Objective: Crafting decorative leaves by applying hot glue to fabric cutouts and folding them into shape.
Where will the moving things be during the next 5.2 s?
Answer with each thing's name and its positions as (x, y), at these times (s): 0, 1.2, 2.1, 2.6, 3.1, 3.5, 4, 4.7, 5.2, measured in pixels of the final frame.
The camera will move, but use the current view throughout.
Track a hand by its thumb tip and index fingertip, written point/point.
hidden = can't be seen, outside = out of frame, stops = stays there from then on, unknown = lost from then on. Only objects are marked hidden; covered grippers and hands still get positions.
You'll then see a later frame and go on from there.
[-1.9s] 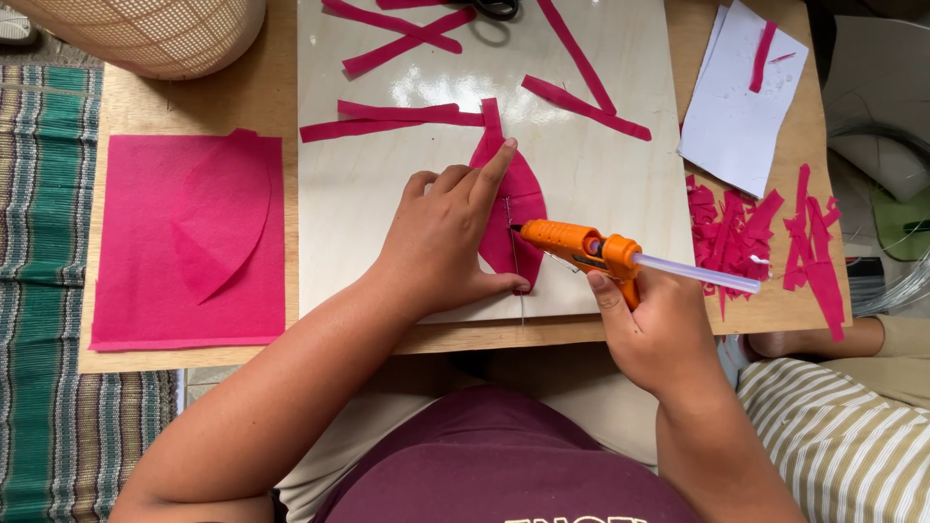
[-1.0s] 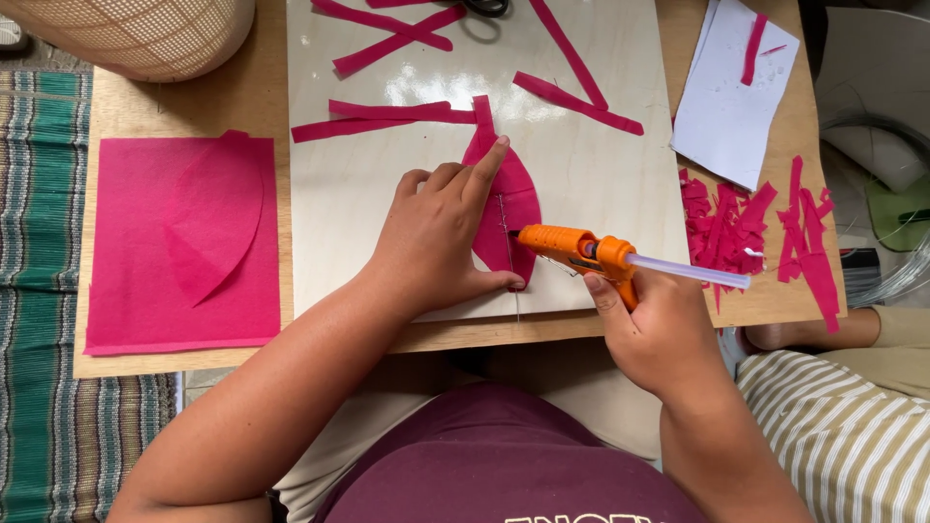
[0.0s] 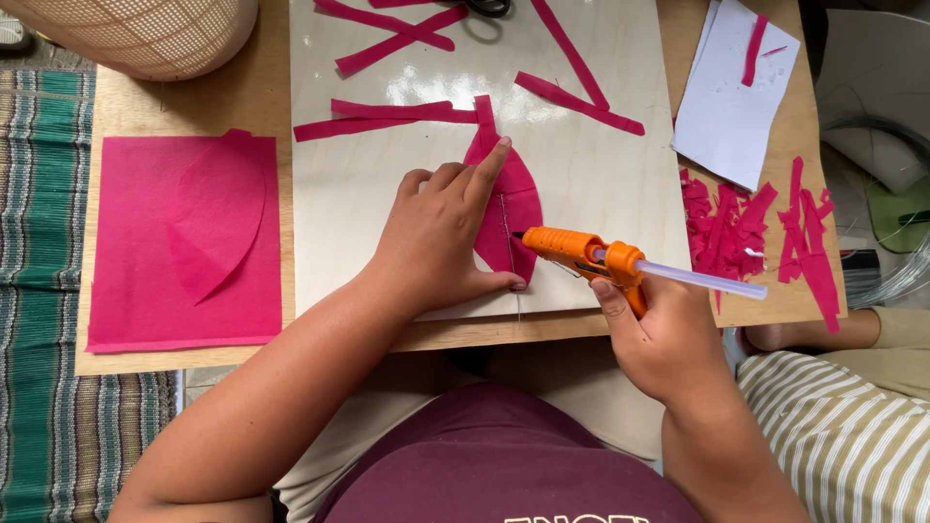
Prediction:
orange hot glue gun: (593, 256) (581, 264) (594, 269) (587, 275) (595, 278) (625, 271) (692, 159) (679, 161) (679, 161)
right hand: (601, 280)/(628, 318) (595, 286)/(611, 306) (605, 292)/(634, 324) (600, 299)/(629, 331) (605, 301)/(628, 327) (649, 300)/(646, 267) (696, 201)/(743, 155) (569, 138)/(572, 113) (493, 160)/(496, 156)

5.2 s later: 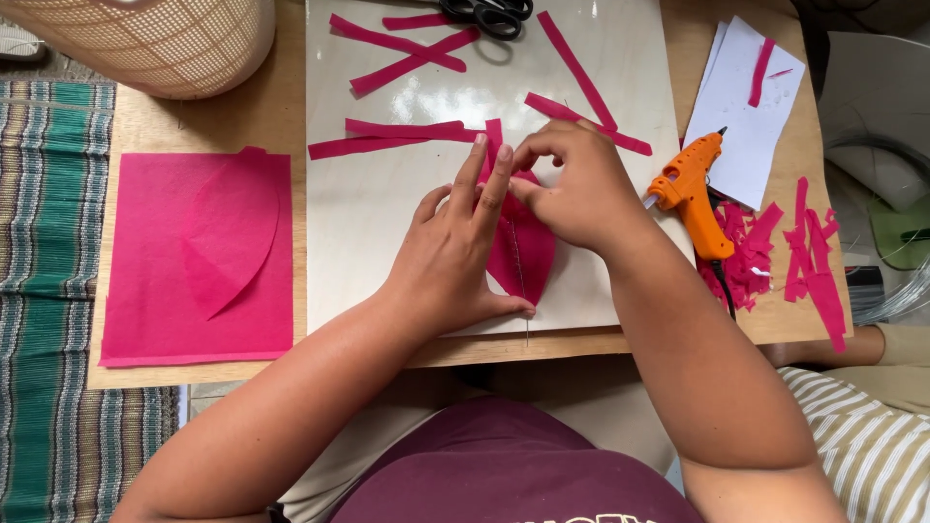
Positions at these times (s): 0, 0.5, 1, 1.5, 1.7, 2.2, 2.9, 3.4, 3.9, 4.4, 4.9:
left hand: (533, 324)/(505, 152) (524, 316)/(513, 188) (525, 312)/(509, 217) (523, 306)/(513, 223) (523, 306)/(514, 222) (525, 303)/(513, 223) (519, 302)/(517, 222) (528, 312)/(516, 221) stops
right hand: (506, 180)/(510, 177) (527, 238)/(526, 231) (525, 262)/(531, 259) (531, 276)/(536, 276) (534, 278)/(537, 282) (537, 285)/(535, 292) (534, 290)/(533, 297) (575, 284)/(542, 263) (556, 290)/(531, 267) (557, 307)/(535, 282) (551, 296)/(523, 258)

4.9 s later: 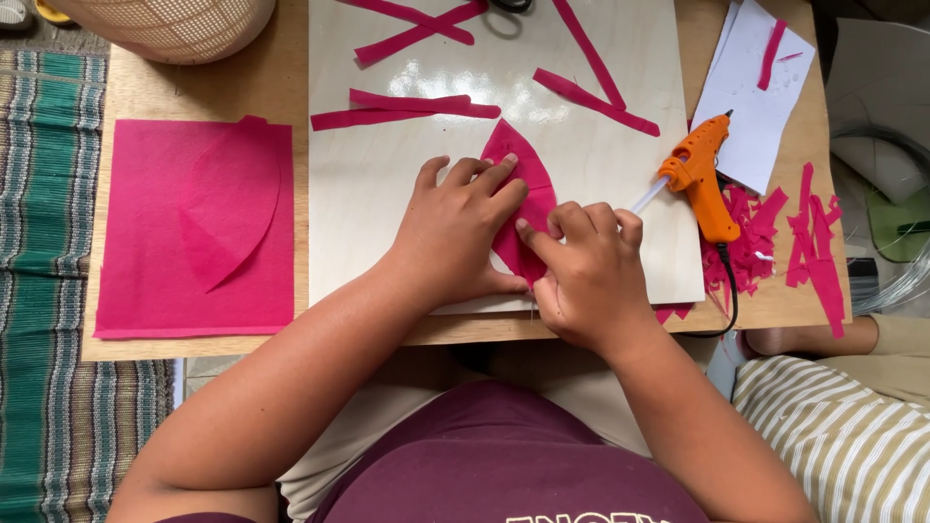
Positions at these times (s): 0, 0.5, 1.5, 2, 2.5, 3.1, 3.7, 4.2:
left hand: (528, 288)/(517, 196) (525, 285)/(517, 196) (530, 288)/(517, 196) (528, 284)/(518, 198) (534, 286)/(514, 199) (526, 251)/(517, 198) (525, 243)/(511, 196) (520, 236)/(503, 187)
right hand: (555, 274)/(527, 235) (562, 292)/(534, 262) (555, 293)/(535, 251) (546, 265)/(535, 243) (579, 265)/(547, 226) (543, 240)/(546, 236) (705, 210)/(744, 184) (692, 207)/(725, 188)

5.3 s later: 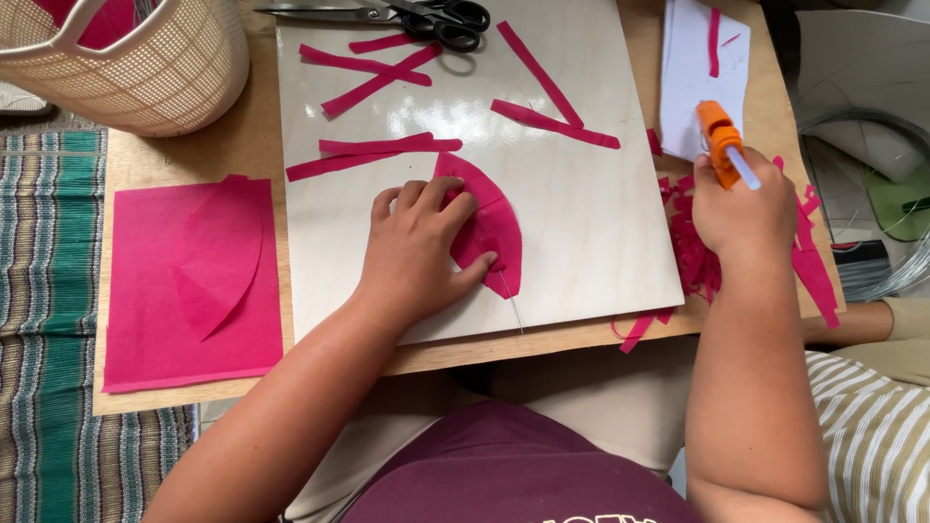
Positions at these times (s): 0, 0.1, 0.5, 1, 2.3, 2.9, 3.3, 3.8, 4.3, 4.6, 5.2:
orange hot glue gun: (722, 142) (741, 138) (750, 182) (590, 297) (585, 299) (583, 307) (587, 305) (590, 311) (586, 314) (589, 313) (567, 326)
right hand: (708, 161)/(712, 178) (723, 153)/(732, 159) (729, 212)/(713, 202) (587, 306)/(592, 334) (589, 308)/(596, 312) (592, 318)/(599, 327) (593, 316)/(603, 328) (597, 324)/(607, 335) (593, 328)/(605, 341) (596, 325)/(608, 338) (581, 351)/(611, 349)

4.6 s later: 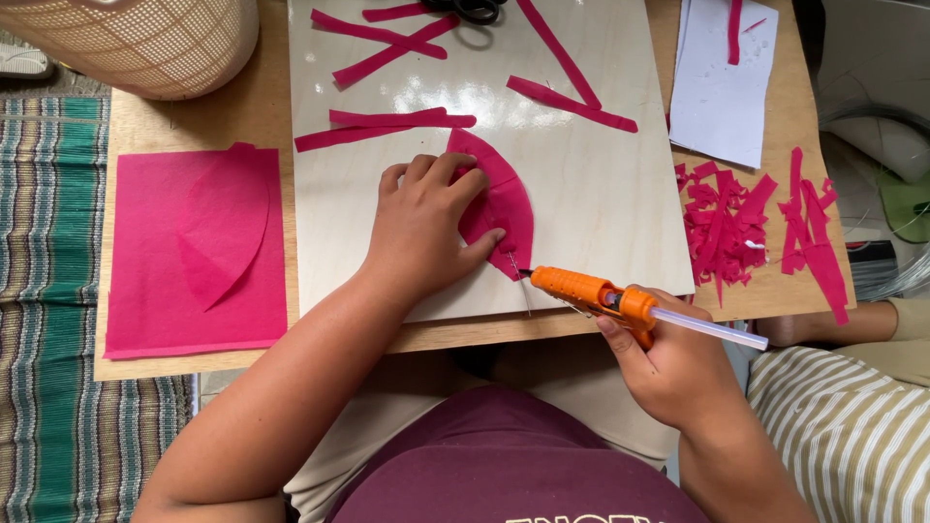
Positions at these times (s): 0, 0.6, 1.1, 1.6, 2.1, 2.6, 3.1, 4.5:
orange hot glue gun: (599, 298) (575, 310) (589, 302) (623, 276) (694, 152) (688, 134) stops
left hand: (487, 233)/(482, 192) (498, 235)/(480, 192) (498, 235)/(480, 193) (497, 236)/(480, 194) (496, 235)/(481, 192) (492, 218)/(479, 193) (491, 231)/(484, 192) (503, 253)/(484, 194)
right hand: (606, 310)/(616, 324) (589, 335)/(619, 335) (595, 321)/(625, 334) (636, 297)/(645, 252) (695, 196)/(750, 144) (690, 172)/(746, 127) (584, 243)/(581, 208) (550, 296)/(529, 289)

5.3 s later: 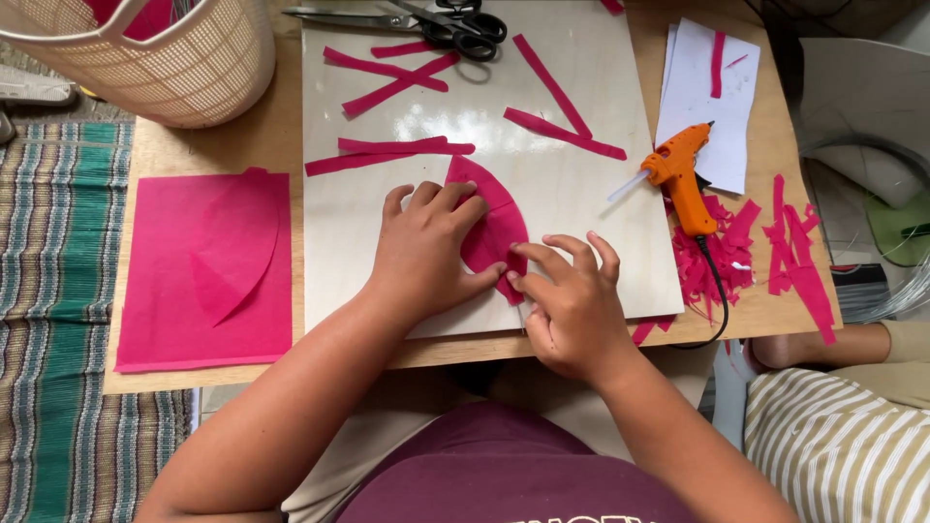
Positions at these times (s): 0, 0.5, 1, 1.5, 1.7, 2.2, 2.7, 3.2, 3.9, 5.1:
pink fabric leaf with wire stem: (493, 228) (491, 229) (493, 229) (505, 230) (504, 236) (502, 234) (498, 235) (496, 236) (487, 249) (456, 225)
left hand: (494, 267)/(481, 215) (496, 267)/(481, 218) (494, 267)/(481, 218) (529, 334)/(523, 265) (536, 309)/(527, 299) (528, 308)/(519, 304) (524, 282)/(522, 289) (502, 258)/(508, 262) (486, 239)/(483, 244) (467, 223)/(456, 204)
right hand: (541, 307)/(514, 287) (548, 325)/(519, 304) (537, 330)/(520, 305) (537, 326)/(532, 329) (544, 320)/(540, 327) (536, 307)/(539, 308) (533, 310)/(541, 308) (521, 295)/(528, 293) (477, 299)/(495, 241) (480, 43)/outside

